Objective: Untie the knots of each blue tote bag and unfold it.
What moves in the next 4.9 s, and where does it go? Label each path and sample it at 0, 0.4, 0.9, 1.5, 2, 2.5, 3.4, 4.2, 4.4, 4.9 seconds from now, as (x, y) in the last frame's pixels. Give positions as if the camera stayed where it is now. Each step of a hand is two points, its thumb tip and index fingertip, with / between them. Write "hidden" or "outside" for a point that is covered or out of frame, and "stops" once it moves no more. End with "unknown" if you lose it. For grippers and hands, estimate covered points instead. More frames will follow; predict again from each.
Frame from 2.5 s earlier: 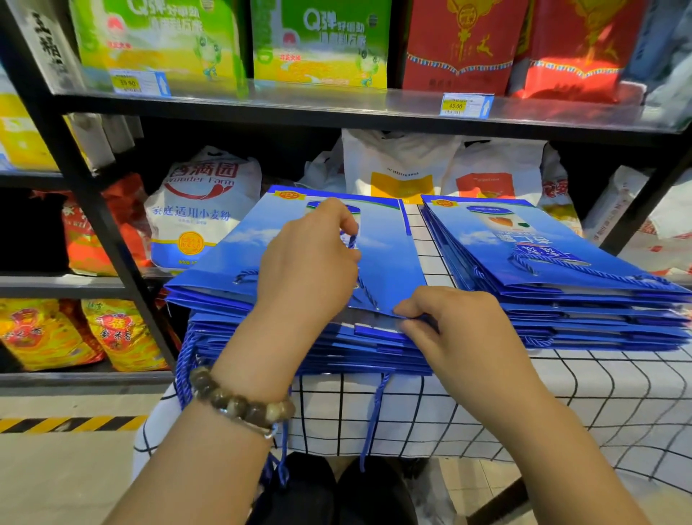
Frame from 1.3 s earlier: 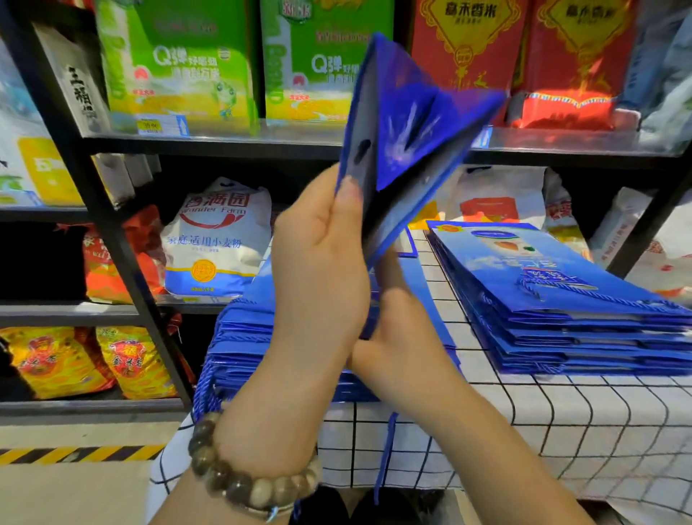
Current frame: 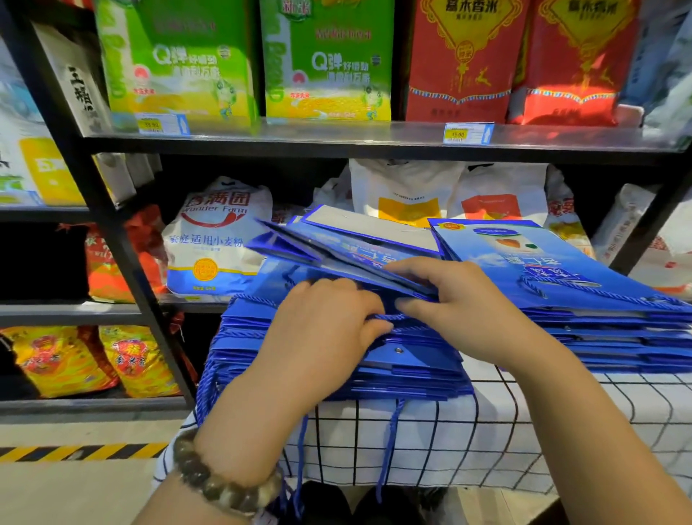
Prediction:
blue paper tote bag with rope handles: (351, 247) (359, 268) (358, 276) (349, 275) (351, 271) (352, 271) (346, 277) (349, 274) (348, 274) (352, 270)
left hand: (399, 303)/(388, 303) (379, 275)/(320, 309) (382, 286)/(349, 315) (414, 321)/(429, 321) (455, 322)/(429, 339) (387, 211)/(416, 249) (314, 279)/(316, 221) (308, 306)/(310, 295) (307, 291)/(314, 298) (318, 277)/(293, 298)
right hand: (389, 297)/(371, 267) (389, 315)/(373, 287) (419, 336)/(424, 313) (445, 296)/(454, 275) (439, 276)/(443, 253) (403, 296)/(418, 322) (317, 280)/(310, 286) (314, 297)/(302, 302) (308, 297)/(299, 301) (325, 312)/(307, 318)

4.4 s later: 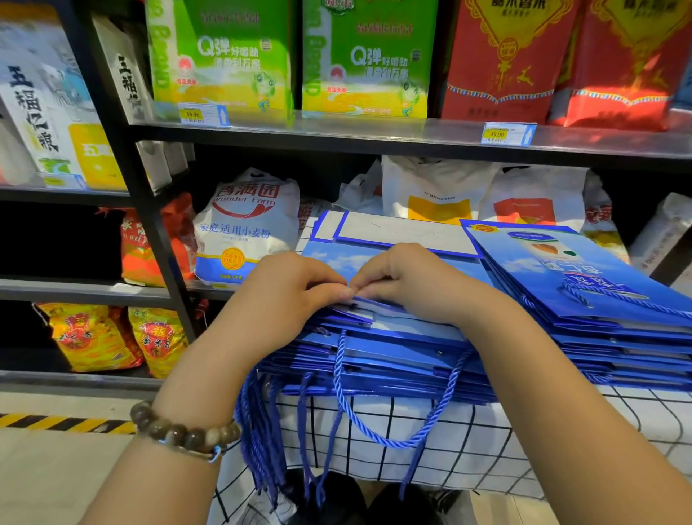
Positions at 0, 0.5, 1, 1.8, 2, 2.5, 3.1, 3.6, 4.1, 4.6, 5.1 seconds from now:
blue paper tote bag with rope handles: (391, 271) (396, 267) (403, 271) (401, 270) (403, 271) (410, 270) (410, 274) (421, 243) (607, 227) (589, 266) (567, 275)
left hand: (351, 285)/(356, 293) (364, 272)/(337, 291) (358, 293)/(357, 303) (367, 294)/(360, 300) (350, 296)/(337, 323) (383, 296)/(384, 280) (340, 261)/(327, 266) (355, 237)/(347, 229) (577, 236)/(553, 232) (610, 265)/(590, 260) (648, 348)/(585, 301)
right hand: (350, 291)/(340, 295) (366, 307)/(347, 312) (371, 306)/(365, 327) (375, 303)/(373, 310) (372, 316)/(401, 318) (380, 323)/(401, 328) (484, 278)/(504, 299) (494, 247)/(517, 251) outside (670, 254)/(682, 261) (594, 301)/(601, 284)

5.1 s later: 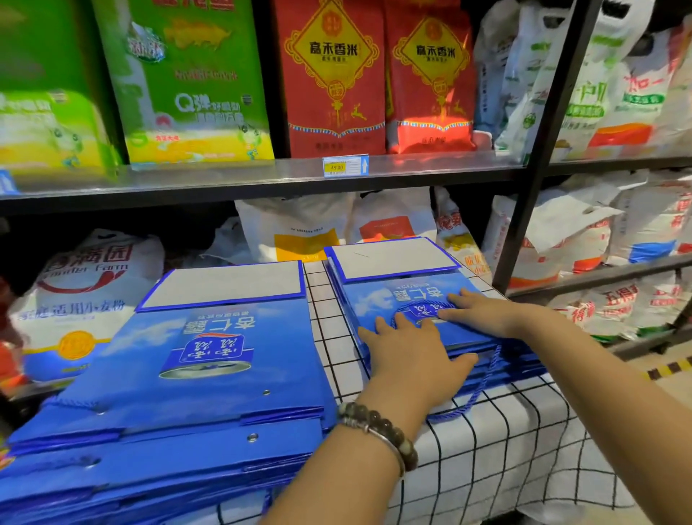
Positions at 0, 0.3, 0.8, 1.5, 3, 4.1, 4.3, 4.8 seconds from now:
blue paper tote bag with rope handles: (211, 338) (211, 338) (211, 338) (193, 347) (195, 345) (186, 351) stops
left hand: (472, 354)/(425, 316) (480, 346)/(427, 306) (221, 359)/(219, 335) (107, 382)/(114, 378) (204, 358)/(196, 376) (230, 418)/(225, 384) (230, 416)/(226, 384) (228, 396)/(228, 405)
right hand: (435, 313)/(443, 292) (438, 308)/(448, 288) (278, 340)/(277, 307) (127, 433)/(139, 396) (242, 312)/(261, 311) (248, 382)/(231, 393) (253, 378)/(238, 389) (249, 385)/(237, 392)

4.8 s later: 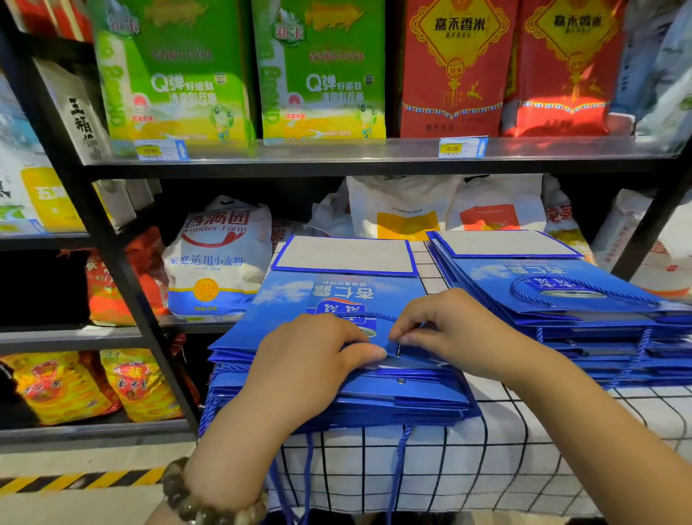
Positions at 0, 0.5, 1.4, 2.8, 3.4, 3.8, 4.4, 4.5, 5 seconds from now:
blue paper tote bag with rope handles: (341, 301) (342, 293) (340, 292) (363, 261) (337, 215) (338, 266) (347, 276) (355, 287) (364, 296)
left hand: (386, 339)/(377, 349) (395, 307)/(371, 322) (400, 310)/(399, 309) (383, 271)/(377, 289) (318, 237)/(328, 208) (359, 316)/(335, 335) (402, 328)/(367, 352) (408, 318)/(364, 341) (439, 227)/(417, 274)
right hand: (392, 336)/(382, 340) (407, 346)/(377, 334) (410, 342)/(409, 343) (422, 271)/(445, 206) (348, 318)/(341, 249) (395, 291)/(370, 288) (385, 320)/(371, 301) (392, 341)/(373, 341) (440, 339)/(454, 349)

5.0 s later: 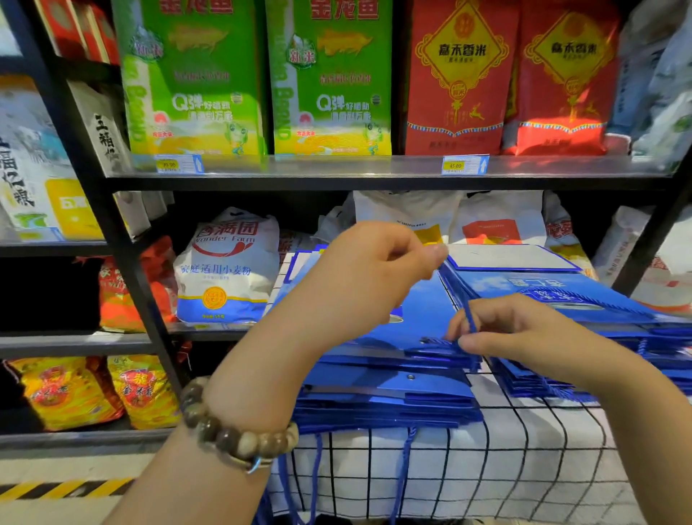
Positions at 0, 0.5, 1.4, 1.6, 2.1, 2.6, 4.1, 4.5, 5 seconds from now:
blue paper tote bag with rope handles: (373, 303) (382, 302) (360, 298) (357, 297) (360, 301) (358, 300) (361, 302) (361, 300) (360, 293)
left hand: (443, 240)/(423, 282) (401, 259)/(388, 300) (311, 308)/(317, 311) (308, 300)/(309, 311) (307, 339)/(300, 320) (307, 321)/(300, 330) (337, 327)/(330, 311) (318, 314)/(325, 297) (312, 307)/(303, 291)
right hand: (444, 345)/(457, 353) (473, 284)/(471, 292) (325, 303)/(322, 299) (315, 305)/(315, 307) (325, 312)/(321, 318) (317, 315)/(315, 325) (325, 348)/(346, 354) (328, 354)/(338, 358) (362, 312)/(366, 312)

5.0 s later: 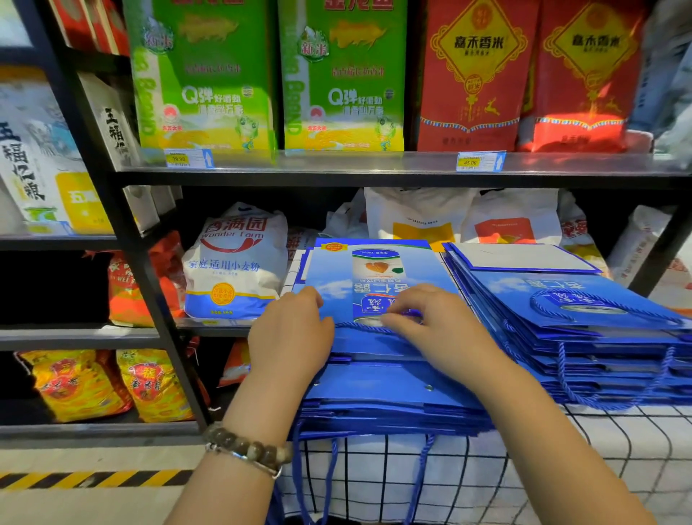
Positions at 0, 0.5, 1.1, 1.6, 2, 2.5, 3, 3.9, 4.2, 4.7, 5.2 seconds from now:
blue paper tote bag with rope handles: (378, 294) (383, 293) (389, 292) (566, 239) (587, 284) (578, 290) (568, 294) (558, 291) stops
left hand: (326, 307)/(317, 290) (312, 301)/(324, 298) (303, 313)/(325, 281) (498, 281)/(496, 268) (505, 303)/(525, 283) (608, 333)/(558, 314) (595, 333)/(550, 329) (321, 351)/(318, 368) (299, 342)/(310, 341) (363, 279)/(378, 266) (369, 277)/(398, 279)
right hand: (379, 313)/(381, 313) (432, 313)/(449, 299) (454, 301)/(459, 284) (650, 268)/(645, 248) (658, 304)/(665, 292) (594, 310)/(585, 302) (593, 311)/(580, 315) (370, 393)/(353, 348) (366, 388)/(355, 350) (374, 347)/(349, 370) (405, 293)/(403, 313)

